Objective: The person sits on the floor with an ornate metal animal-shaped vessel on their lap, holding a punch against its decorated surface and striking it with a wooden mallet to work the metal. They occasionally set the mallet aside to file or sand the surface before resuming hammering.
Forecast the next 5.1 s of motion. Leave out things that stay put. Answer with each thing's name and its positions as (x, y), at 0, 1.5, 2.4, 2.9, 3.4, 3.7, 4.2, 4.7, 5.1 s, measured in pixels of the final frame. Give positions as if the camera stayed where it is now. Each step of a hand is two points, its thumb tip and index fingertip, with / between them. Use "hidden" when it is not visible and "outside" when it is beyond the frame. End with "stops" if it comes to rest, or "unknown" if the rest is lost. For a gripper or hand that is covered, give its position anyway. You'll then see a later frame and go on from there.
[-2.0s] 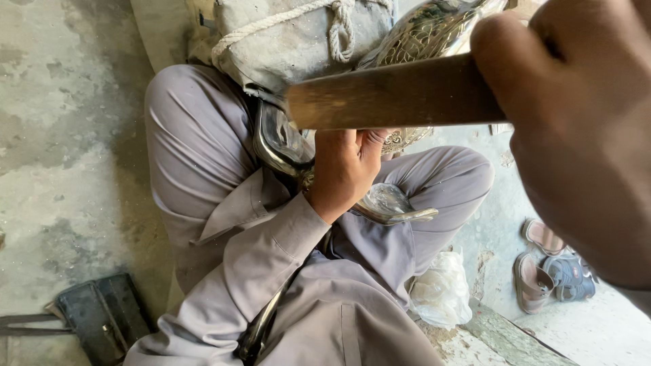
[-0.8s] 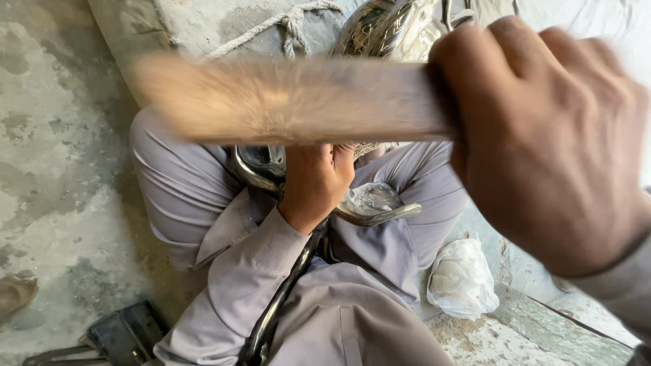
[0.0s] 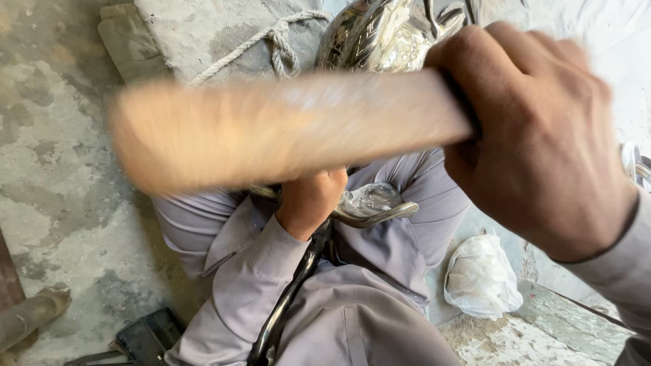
flat wooden mallet: (336, 120) (359, 109) (418, 136) (371, 147) (403, 176) (417, 147) (461, 173) (504, 123) (547, 86)
slim metal punch: hidden hidden hidden hidden hidden hidden (281, 80) (413, 46) (415, 46)
left hand: (340, 142)/(339, 126) (338, 149)/(334, 138) (321, 169)/(327, 160) (325, 176)/(331, 164) (342, 169)/(343, 156) (292, 161)/(275, 146) (309, 91)/(280, 55) (411, 73)/(428, 17) (408, 72)/(435, 24)
right hand: (451, 105)/(456, 82) (457, 106)/(467, 89) (460, 109)/(464, 96) (447, 131)/(456, 122) (440, 134)/(451, 119) (478, 157)/(493, 125) (432, 205)/(441, 196) (511, 157)/(541, 125) (510, 127)/(547, 91)

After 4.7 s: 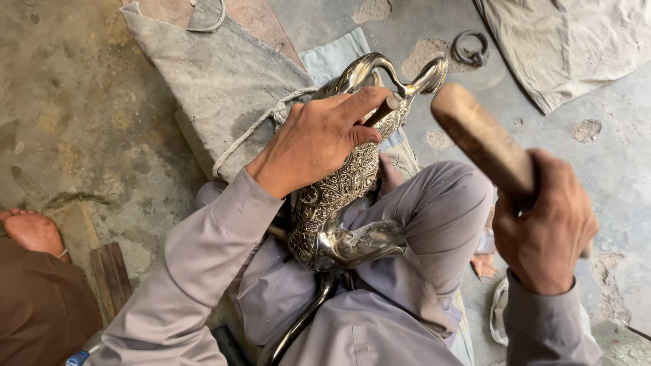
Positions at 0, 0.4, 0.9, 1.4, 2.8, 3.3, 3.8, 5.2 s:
flat wooden mallet: (498, 158) (529, 124) (563, 115) (533, 124) (562, 131) (533, 146) (479, 152) (479, 176)
slim metal punch: (379, 113) (382, 112) (390, 113) (366, 119) (386, 125) (382, 129) (380, 138) (385, 150)
left hand: (383, 132)/(386, 90) (382, 131)/(394, 94) (386, 134)/(395, 99) (366, 132)/(373, 104) (375, 133)/(389, 108) (369, 135)/(382, 117) (373, 140)/(392, 117) (373, 153)/(395, 133)
right hand: (514, 189)/(533, 160) (498, 165)/(529, 129) (503, 168)/(544, 131) (522, 177)/(543, 141) (501, 169)/(531, 129) (507, 179)/(529, 149) (519, 180)/(514, 152) (485, 211)/(507, 190)

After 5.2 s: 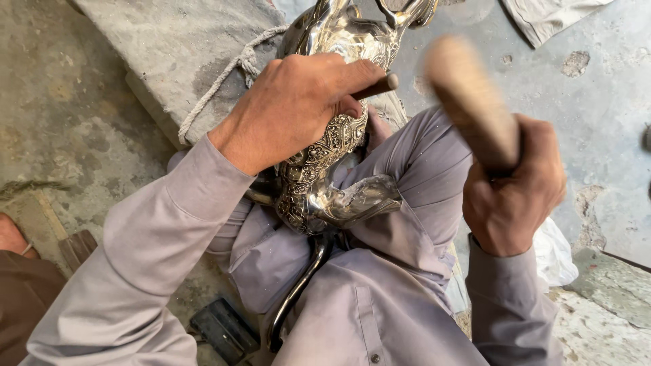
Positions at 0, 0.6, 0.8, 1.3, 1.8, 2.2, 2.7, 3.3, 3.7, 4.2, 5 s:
flat wooden mallet: (478, 112) (487, 121) (554, 125) (451, 138) (449, 139) (521, 119) (448, 51) (308, 116) outside outside outside
slim metal punch: (372, 88) (372, 96) (374, 101) (375, 109) (376, 119) (237, 90) hidden hidden hidden hidden hidden
left hand: (358, 94)/(384, 64) (358, 103)/(376, 81) (353, 100)/(385, 89) (350, 102)/(382, 94) (353, 108)/(377, 102) (257, 81)/(242, 83) (297, 100)/(295, 96) (315, 93)/(284, 89) (308, 94)/(309, 89) (305, 98)/(307, 95) (312, 72)/(309, 70)
right hand: (484, 151)/(510, 125) (482, 158)/(508, 132) (476, 160)/(521, 141) (478, 187)/(491, 152) (464, 177)/(482, 145) (478, 160)/(512, 133) outside (281, 93)/(260, 55) (315, 20)/outside (332, 21)/outside outside

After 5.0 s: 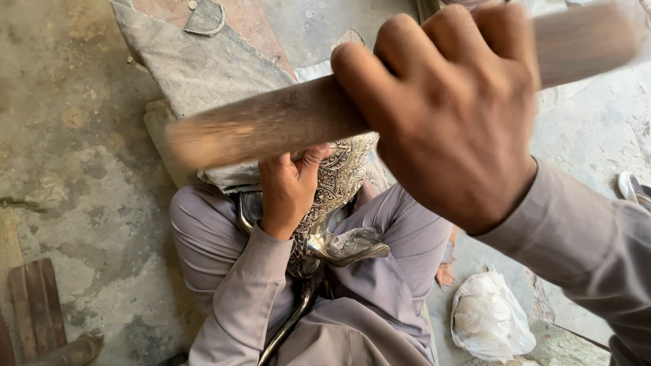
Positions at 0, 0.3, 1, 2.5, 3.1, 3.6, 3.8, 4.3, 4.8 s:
flat wooden mallet: (397, 89) (396, 91) (339, 105) (410, 120) (419, 145) (435, 214) (457, 205) (396, 161) (371, 161)
slim metal punch: hidden hidden hidden hidden (268, 166) (229, 206) (269, 191) (303, 177) (329, 181)
left hand: (323, 142)/(320, 140) (328, 142)/(321, 137) (331, 149)/(319, 143) (321, 168)/(319, 157) (290, 166)/(281, 159) (236, 207)/(227, 195) (283, 196)/(272, 183) (315, 191)/(305, 170) (326, 193)/(330, 172)
right hand: (376, 80)/(384, 79) (378, 79)/(410, 85) (380, 96)/(409, 91) (403, 120)/(443, 96) (431, 145)/(489, 117) (419, 259)/(425, 253) (425, 274)/(439, 245) (390, 247)/(421, 200) (410, 236)/(418, 180)

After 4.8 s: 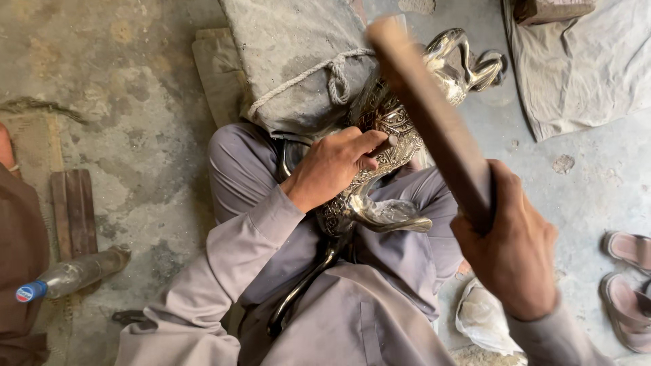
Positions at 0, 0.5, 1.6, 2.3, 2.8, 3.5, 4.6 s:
flat wooden mallet: (437, 132) (450, 122) (440, 138) (425, 170) (437, 165) (456, 187) (442, 209)
slim metal punch: (381, 146) (383, 149) (381, 153) (376, 155) (383, 155) (386, 156) (383, 165)
left hand: (375, 158)/(386, 137) (376, 161)/(387, 137) (377, 166)/(387, 140) (377, 170)/(389, 145) (374, 172)/(384, 146) (374, 171)/(385, 149) (374, 172)/(391, 151)
right hand: (460, 217)/(486, 161) (459, 213)/(482, 166) (450, 212)/(475, 162) (454, 234)/(471, 191) (450, 238)/(473, 195) (453, 258)/(479, 218) (447, 277)/(475, 238)

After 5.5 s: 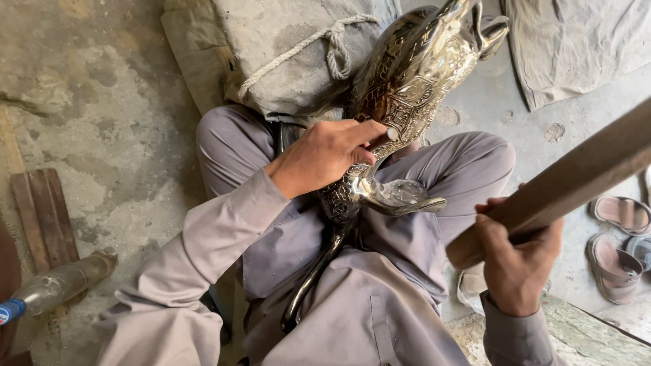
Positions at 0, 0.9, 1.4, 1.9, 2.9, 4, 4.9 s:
flat wooden mallet: (559, 188) (548, 185) (543, 201) (566, 189) (480, 194) (547, 194) (541, 177)
slim metal punch: (378, 139) (396, 154) (386, 146) (395, 138) (397, 168) (401, 168) (384, 168)
left hand: (381, 155)/(389, 128) (378, 159)/(406, 148) (380, 158)/(388, 139) (384, 154)/(391, 130) (382, 159)/(399, 154) (384, 155)/(402, 154) (368, 157)/(383, 158)
right hand: (488, 221)/(529, 193) (477, 201)/(496, 190) (471, 212)/(503, 201) (507, 212)/(557, 188) (484, 207)/(533, 197) (489, 186)/(521, 170) (499, 184)/(518, 171)

